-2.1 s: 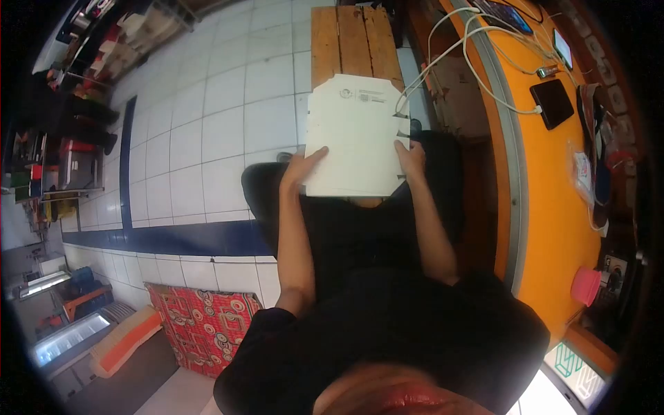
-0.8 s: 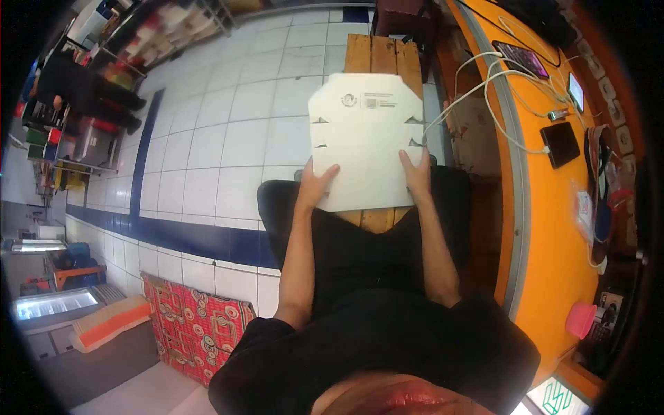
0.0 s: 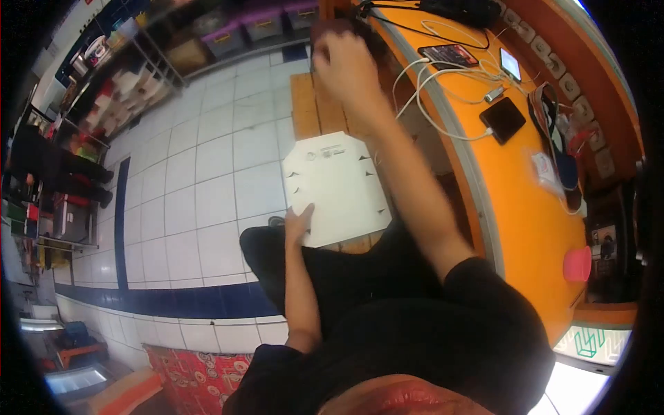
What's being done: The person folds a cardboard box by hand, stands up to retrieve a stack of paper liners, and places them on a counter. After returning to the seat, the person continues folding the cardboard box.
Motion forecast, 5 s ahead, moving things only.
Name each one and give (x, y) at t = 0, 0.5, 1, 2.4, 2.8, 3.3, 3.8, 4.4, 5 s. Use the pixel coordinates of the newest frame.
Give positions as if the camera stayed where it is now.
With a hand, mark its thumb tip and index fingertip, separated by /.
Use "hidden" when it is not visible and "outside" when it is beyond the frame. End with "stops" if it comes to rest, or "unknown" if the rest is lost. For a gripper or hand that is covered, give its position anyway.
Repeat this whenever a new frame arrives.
right hand: (320, 51)/(324, 44) (412, 61)/(398, 50) (438, 61)/(416, 47) unknown

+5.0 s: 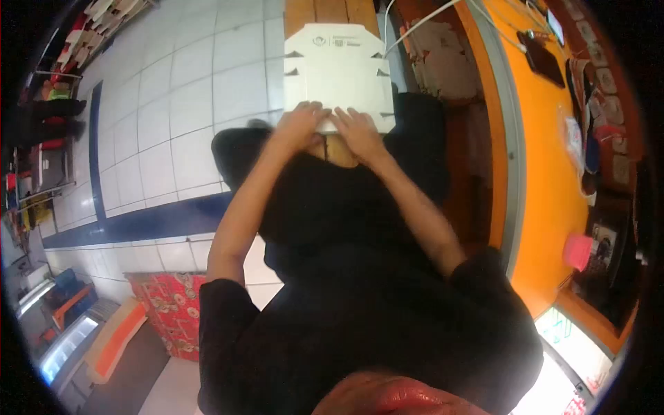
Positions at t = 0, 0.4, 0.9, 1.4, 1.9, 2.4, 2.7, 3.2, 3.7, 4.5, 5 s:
white cardboard box blank with blue underside: (337, 78) (336, 77) (324, 80) (328, 68) (334, 58) (336, 59) (338, 70) (340, 76) (340, 76) (335, 76) (331, 72)
left hand: (316, 134)/(328, 107) (329, 116)/(332, 110) (322, 115)/(320, 116) (321, 113)/(321, 105) (325, 99)/(327, 95) (325, 96)/(328, 93) (330, 120)/(328, 98) (297, 113)/(294, 120) (302, 113)/(300, 119) (307, 116)/(300, 117) (310, 114)/(307, 113)
right hand: (342, 128)/(335, 112) (343, 120)/(336, 107) (359, 116)/(344, 104) (360, 114)/(356, 100) (359, 99)/(360, 94) (360, 102)/(357, 95) (361, 121)/(360, 99) (393, 112)/(397, 118) (381, 111)/(379, 118) (377, 111)/(382, 106) (366, 111)/(370, 112)

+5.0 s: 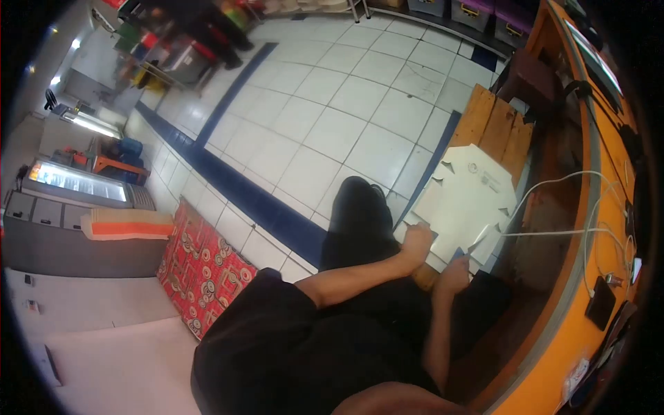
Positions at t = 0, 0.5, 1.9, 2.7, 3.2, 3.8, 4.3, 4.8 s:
tall stack of orange, yellow and green folded boxes: (128, 224) (128, 224) (128, 224) (118, 195) (138, 184) (129, 165) (97, 103) (123, 43)
left hand: (422, 233)/(421, 230) (417, 234)/(412, 227) (174, 272)/(178, 274) (165, 244)/(166, 244) (176, 236)/(177, 235) (152, 216)/(157, 211) (124, 153)/(131, 150) (151, 76)/(160, 74)
right hand: (461, 258)/(463, 261) (464, 267)/(476, 271) (124, 178)/(121, 175) (104, 193)/(104, 193) (122, 151)/(122, 149) (123, 125)/(124, 121) (78, 77)/(81, 68) (91, 24)/(93, 15)

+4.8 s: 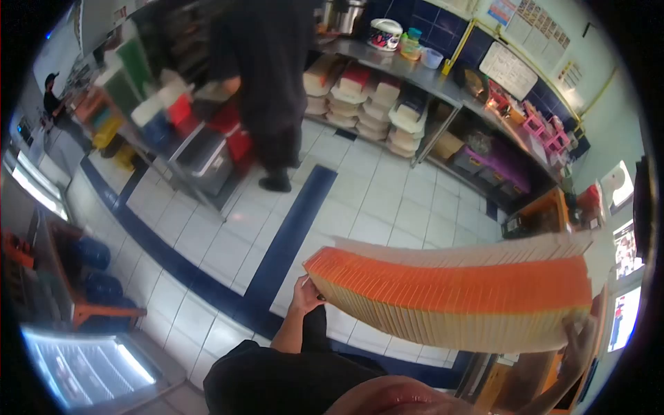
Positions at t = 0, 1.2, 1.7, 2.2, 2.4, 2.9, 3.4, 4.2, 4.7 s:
tall stack of orange, yellow and green folded boxes: (451, 296) (426, 87) (406, 79) (414, 80) (412, 79) (403, 73) (401, 74) (352, 79) (333, 83)
left hand: (305, 273)/(321, 272) (357, 98)/(363, 101) (357, 77)/(362, 81) (360, 76)/(364, 81) (359, 75)/(363, 79) (358, 71)/(362, 76) (358, 70)/(362, 76) (305, 61)/(305, 65) (300, 64)/(300, 68)
right hand: (568, 327)/(577, 315) (503, 125)/(506, 131) (484, 115)/(486, 121) (486, 118)/(488, 124) (479, 110)/(480, 117) (465, 95)/(467, 104) (460, 93)/(462, 103) (380, 91)/(378, 97) (345, 88)/(341, 93)

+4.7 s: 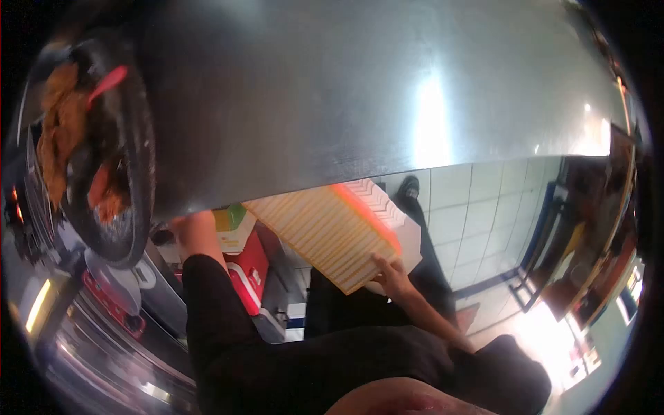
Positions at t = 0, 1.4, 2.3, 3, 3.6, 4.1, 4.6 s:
tall stack of orange, yellow and green folded boxes: (327, 223) (227, 187) (263, 143) stops
left hand: (176, 165)/(184, 159) (203, 157)/(208, 151) (288, 186)/(283, 178) (452, 306)/(434, 301) (470, 320)/(459, 315) (473, 342)/(465, 333) (459, 362)/(455, 358)
right hand: (378, 251)/(371, 247) (223, 140)/(212, 137) (398, 245)/(390, 238) (460, 302)/(463, 282) (484, 316)/(488, 300) (480, 332)/(484, 318) (488, 348)/(488, 341)

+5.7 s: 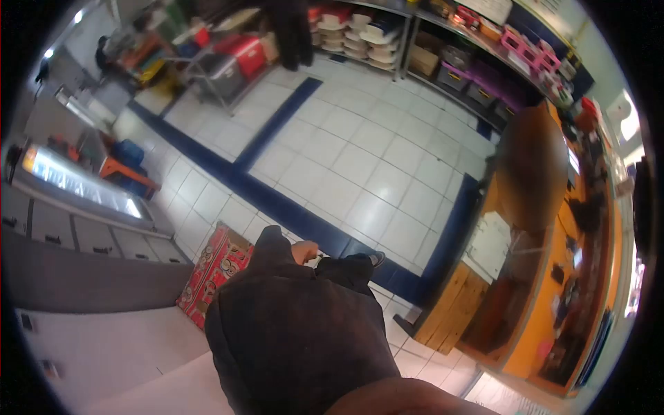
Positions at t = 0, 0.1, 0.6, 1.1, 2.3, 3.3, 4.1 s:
left hand: (313, 259)/(314, 260) (313, 265)/(314, 265) (380, 251)/(375, 249) (438, 260)/(433, 262) (462, 265)/(452, 258) unknown
right hand: (377, 320)/(374, 321) (381, 320)/(378, 321) (409, 339)/(404, 340) (477, 325)/(478, 323) unknown

